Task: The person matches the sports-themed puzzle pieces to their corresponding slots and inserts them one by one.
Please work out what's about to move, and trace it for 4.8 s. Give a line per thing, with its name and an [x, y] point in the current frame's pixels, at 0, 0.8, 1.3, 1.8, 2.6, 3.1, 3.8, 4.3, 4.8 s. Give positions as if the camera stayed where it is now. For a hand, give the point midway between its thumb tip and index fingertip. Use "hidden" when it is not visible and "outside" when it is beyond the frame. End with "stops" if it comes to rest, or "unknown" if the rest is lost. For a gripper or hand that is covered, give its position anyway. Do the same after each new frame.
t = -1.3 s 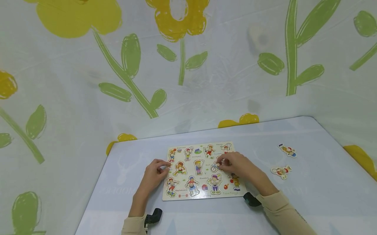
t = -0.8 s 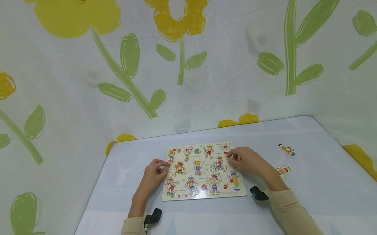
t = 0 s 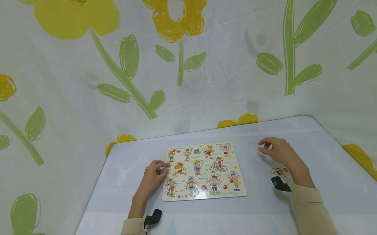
puzzle piece of child with blue cap and red ball: [287, 150] [286, 150] [283, 151] [282, 152] [265, 153] [250, 161] [237, 175] [235, 181] [235, 182]
right hand: [259, 149] [282, 148] [282, 150] [281, 152] [264, 153] [249, 162] [236, 175] [233, 181] [233, 184]

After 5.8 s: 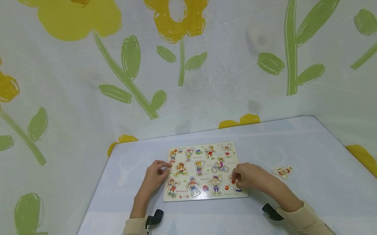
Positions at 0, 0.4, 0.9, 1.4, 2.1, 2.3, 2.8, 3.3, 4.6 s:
puzzle piece of child in red and white with racket: [283, 172] [283, 172] [283, 172] [283, 172] [283, 172] [283, 172] [283, 171] [283, 173] [268, 168]
right hand: [235, 184] [245, 178] [258, 173] [268, 172] [281, 174] [282, 175] [283, 174] [281, 175] [266, 170]

